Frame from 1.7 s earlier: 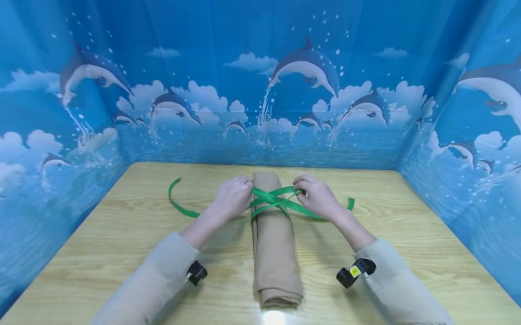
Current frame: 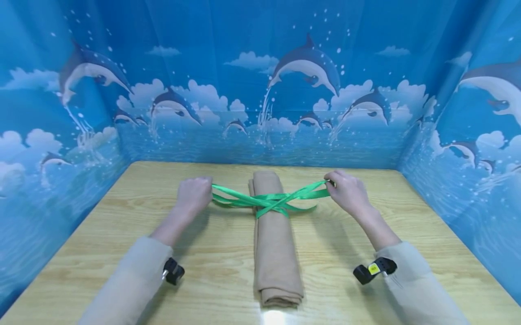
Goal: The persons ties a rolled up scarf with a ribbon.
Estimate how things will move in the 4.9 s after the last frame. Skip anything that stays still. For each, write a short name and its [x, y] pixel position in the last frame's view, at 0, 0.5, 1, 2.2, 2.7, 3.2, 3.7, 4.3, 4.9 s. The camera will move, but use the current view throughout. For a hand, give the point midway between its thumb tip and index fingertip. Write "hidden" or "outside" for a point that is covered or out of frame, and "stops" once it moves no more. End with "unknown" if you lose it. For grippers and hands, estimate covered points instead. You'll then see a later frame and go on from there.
left hand: [201, 191] [196, 190] [189, 189] [167, 189] [163, 190] [163, 189] [158, 190] [152, 196] [148, 200]
right hand: [326, 181] [335, 184] [343, 181] [359, 177] [370, 177] [383, 176] [395, 178] [402, 206] [404, 215]

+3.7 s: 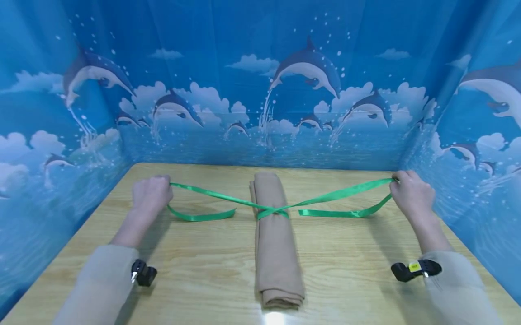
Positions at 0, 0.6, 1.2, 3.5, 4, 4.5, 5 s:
left hand: [159, 191] [154, 197] [150, 201] [150, 211] [155, 217] [170, 207] [206, 205]
right hand: [395, 180] [402, 208] [405, 216] unknown

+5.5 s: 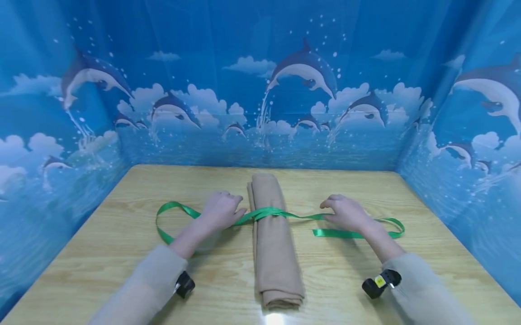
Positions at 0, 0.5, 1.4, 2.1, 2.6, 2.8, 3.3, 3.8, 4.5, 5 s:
left hand: [242, 207] [247, 223] [233, 213] [219, 209] [219, 210] [223, 202] [231, 186] [232, 183] [235, 181] [247, 184]
right hand: [322, 214] [309, 219] [318, 216] [328, 210] [334, 206] [334, 202] [333, 183] [332, 178] [321, 181] [311, 187]

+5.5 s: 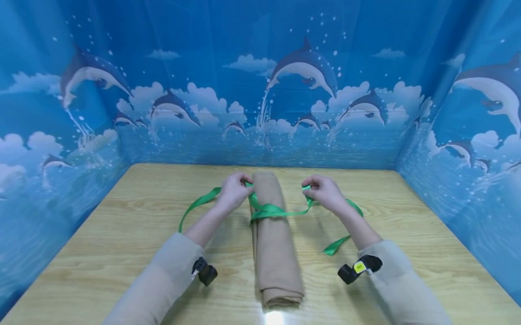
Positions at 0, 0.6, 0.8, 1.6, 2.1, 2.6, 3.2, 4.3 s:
left hand: [252, 186] [260, 184] [264, 183] [273, 182] [272, 181] [268, 185] stops
right hand: [303, 189] [295, 191] [292, 191] [275, 185] [273, 186] [270, 186] [271, 186] [270, 191]

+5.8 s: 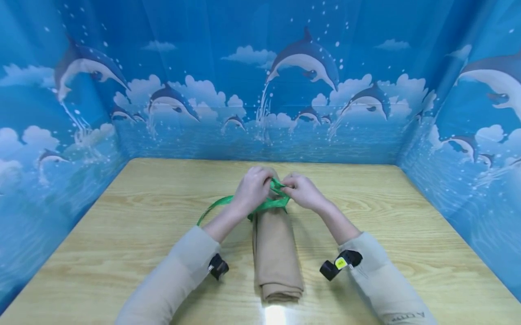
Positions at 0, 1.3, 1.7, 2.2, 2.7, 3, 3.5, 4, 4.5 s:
left hand: [272, 179] [274, 180] [273, 180] [273, 186] [272, 187] [271, 188] [271, 188] [266, 188] [263, 188]

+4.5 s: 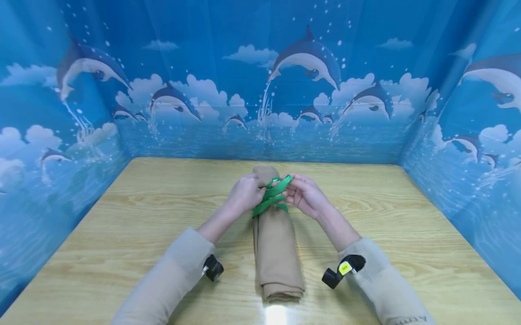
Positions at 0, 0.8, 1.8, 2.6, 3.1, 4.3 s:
left hand: [265, 187] [261, 189] [257, 192] [255, 193] [255, 192] [230, 188]
right hand: [284, 180] [289, 182] [313, 190] [335, 186] [344, 186] [358, 195]

